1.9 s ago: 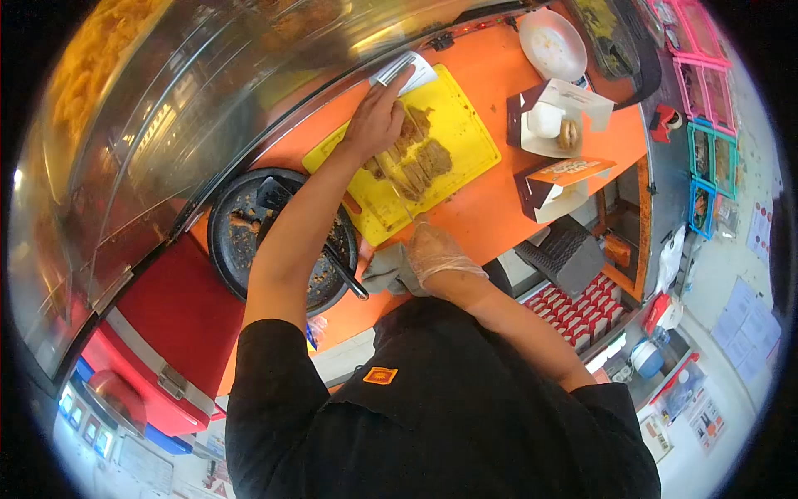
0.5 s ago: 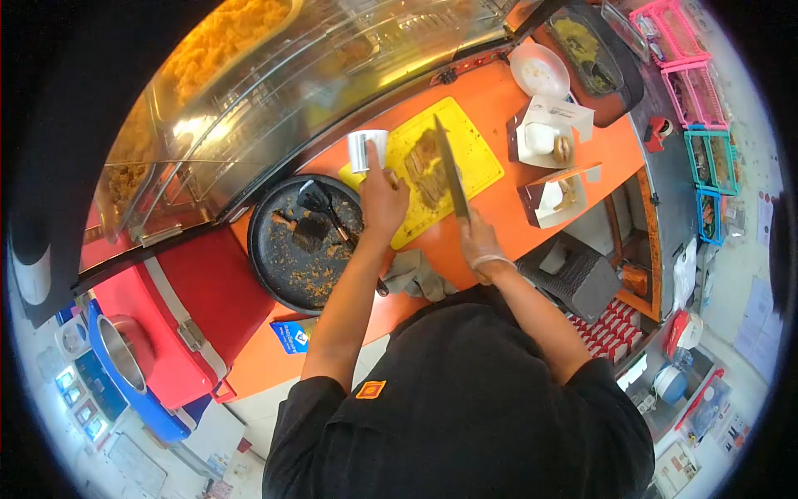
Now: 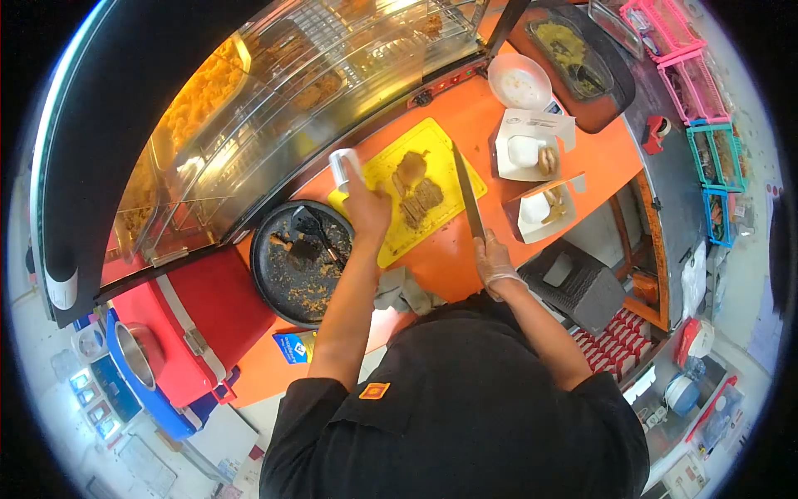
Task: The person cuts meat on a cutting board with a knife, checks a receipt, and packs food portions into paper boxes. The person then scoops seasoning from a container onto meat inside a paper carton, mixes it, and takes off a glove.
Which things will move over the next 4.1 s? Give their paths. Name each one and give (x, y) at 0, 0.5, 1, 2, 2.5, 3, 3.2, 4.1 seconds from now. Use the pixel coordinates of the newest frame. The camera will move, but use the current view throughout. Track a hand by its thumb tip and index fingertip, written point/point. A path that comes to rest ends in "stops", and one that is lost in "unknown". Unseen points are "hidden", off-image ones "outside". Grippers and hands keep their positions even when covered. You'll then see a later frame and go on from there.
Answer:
kitchen knife with yellow handle: (470, 202) (448, 177) (445, 194) (403, 167) (405, 178) (405, 179) (405, 174) (426, 195)
white paper receipt: (345, 167) (328, 208) (349, 177) (342, 233) (329, 157) (340, 157) (344, 153) (367, 169)
left hand: (381, 187)/(342, 158) (364, 219)/(331, 194) (380, 193)/(345, 169) (384, 230)/(339, 227) (355, 170)/(328, 146) (367, 173)/(350, 143) (367, 171)/(353, 140) (386, 193)/(372, 163)
right hand: (478, 237)/(483, 233) (463, 210)/(468, 204) (469, 225)/(470, 219) (450, 174)/(441, 165) (436, 165)/(427, 163) (435, 161)/(427, 160) (427, 163)/(428, 159) (454, 183)/(451, 180)

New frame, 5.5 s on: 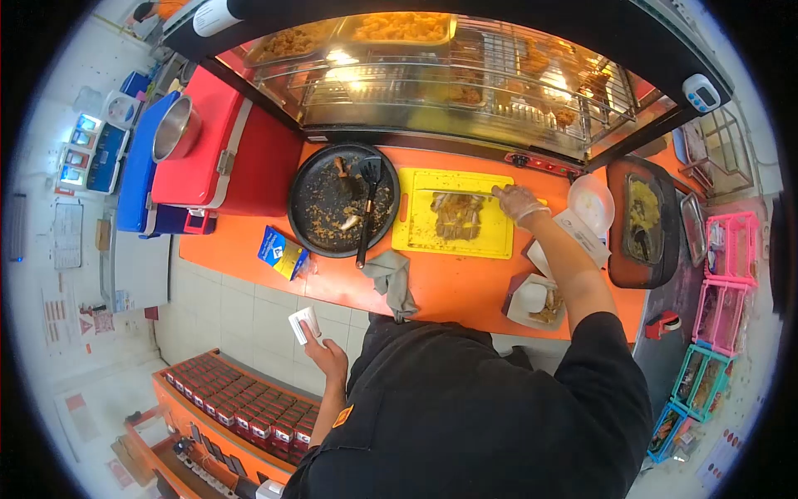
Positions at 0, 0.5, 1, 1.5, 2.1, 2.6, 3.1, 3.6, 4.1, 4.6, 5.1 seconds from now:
white paper receipt: (305, 326) (312, 335) (369, 290) (320, 246) (287, 3) (286, 19) (275, 17) (286, 3) (332, 197) (490, 321) (630, 275)
left hand: (324, 341)/(300, 322) (332, 349)/(305, 332) (369, 300)/(372, 287) (326, 276)/(332, 273) (284, 23)/(295, 21) (276, 40)/(290, 30) (277, 30)/(292, 13) (290, 6)/outside (335, 270)/(314, 83) (441, 374)/(518, 224) (613, 323)/(636, 220)
right hand: (505, 201)/(498, 193) (499, 202)/(497, 192) (453, 280)/(456, 269) (443, 301)/(449, 296) (478, 240)/(484, 235) (459, 207)/(466, 197) outside outside (575, 369)/(600, 351) (560, 427)/(582, 418) (631, 338)/(636, 330)

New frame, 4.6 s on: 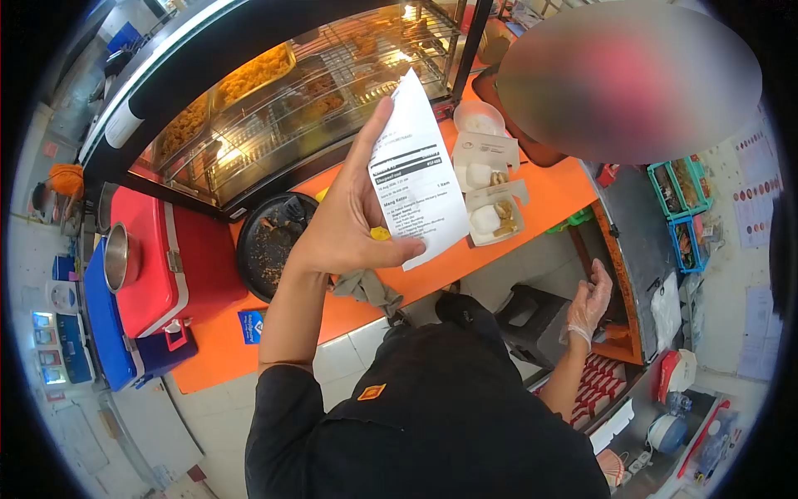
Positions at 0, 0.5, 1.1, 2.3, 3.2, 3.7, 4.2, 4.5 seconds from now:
white paper receipt: (415, 172) (516, 114) (531, 108) (521, 101) (507, 120) (515, 81) (507, 82) (509, 86)
black mesh food cover: (514, 119) (514, 119) (539, 110) (660, 199) (626, 166) stops
left hand: (417, 242)/(385, 106) (535, 152)/(489, 79) (550, 140)/(509, 82) (536, 122)/(503, 79) (523, 135)/(484, 102) (534, 103)/(507, 71) (521, 103)/(501, 74) (519, 106)/(501, 77)
right hand: (586, 284)/(596, 261) (585, 186)/(584, 177) (539, 91)/(541, 89) (676, 179)/(680, 196) (614, 124)/(615, 123) (542, 117)/(545, 122) (538, 126)/(541, 124) (541, 111)/(547, 106)

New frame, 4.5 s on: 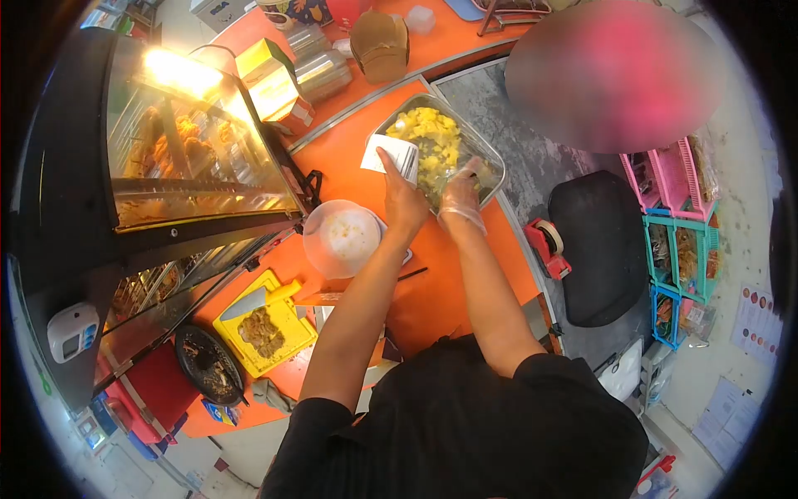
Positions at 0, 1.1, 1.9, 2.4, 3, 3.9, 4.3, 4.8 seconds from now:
white paper receipt: (390, 158) (380, 163) (265, 434) (274, 436) (367, 200) (376, 165) (247, 388) (316, 392)
black serving spoon: (449, 193) (451, 188) (331, 327) (351, 326) (446, 183) (449, 196) (465, 276) (358, 373)
left hand: (412, 187)/(371, 150) (403, 185)/(356, 153) (287, 421)/(254, 448) (297, 424)/(263, 450) (395, 228)/(343, 193) (393, 192)/(351, 160) (282, 380)/(230, 404) (344, 393)/(304, 395)
right hand: (456, 183)/(473, 163) (446, 203)/(453, 187) (327, 336)/(333, 321) (351, 336)/(345, 326) (454, 195)/(456, 179) (445, 205)/(446, 190) (463, 264)/(469, 279) (365, 382)/(361, 360)

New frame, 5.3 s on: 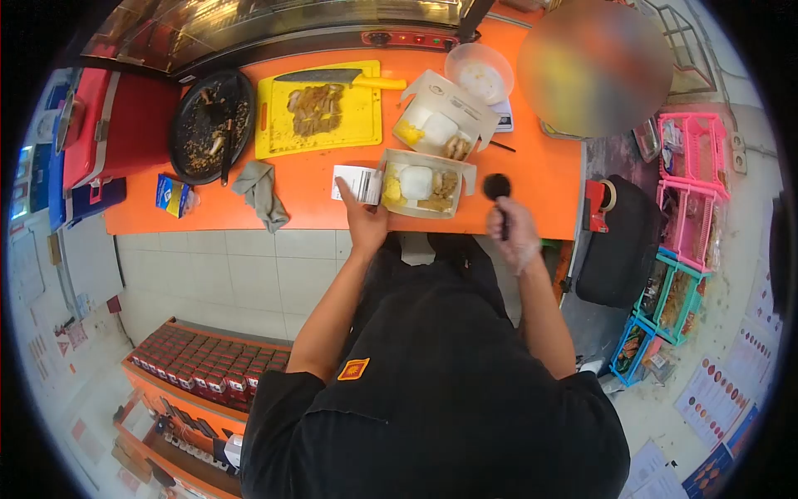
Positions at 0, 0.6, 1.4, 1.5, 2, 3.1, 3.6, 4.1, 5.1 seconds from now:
white paper receipt: (357, 185) (328, 264) (335, 297) (344, 297) (367, 297) hidden (457, 264) (519, 257) hidden
black serving spoon: (499, 196) (564, 120) stops
small sauce packet: hidden hidden hidden (636, 132) (542, 145) hidden hidden hidden hidden
left hand: (381, 203)/(336, 179) (359, 259)/(315, 265) (360, 303)/(319, 294) (371, 294)/(328, 293) (392, 294)/(351, 303) (367, 266)/(364, 257) (455, 272)/(459, 260) (526, 253)/(524, 249) (550, 249)/(549, 248)
right hand: (501, 198)/(501, 213) (564, 129)/(562, 135) (642, 138)/(646, 131) (634, 137)/(637, 133) (550, 133)/(533, 129) (502, 314)/(502, 312) (538, 242)/(540, 242) (540, 244)/(542, 243) (549, 243)/(552, 241)

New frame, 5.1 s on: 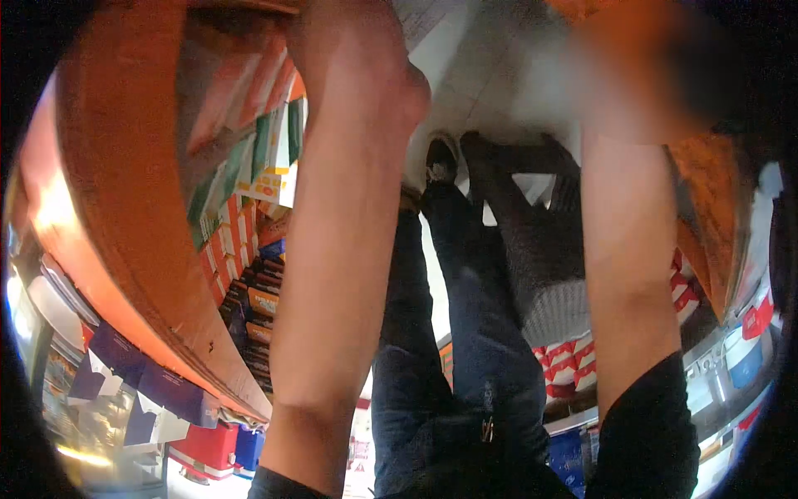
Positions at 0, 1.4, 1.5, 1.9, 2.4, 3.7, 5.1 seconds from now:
left hand: outside (242, 83)/(271, 64) (231, 83)/(258, 64) (216, 90)/(238, 70) (216, 79)/(235, 54) (341, 158)/(361, 120) (211, 390)/(222, 379)
right hand: outside outside outside outside outside (548, 279)/(545, 234) unknown

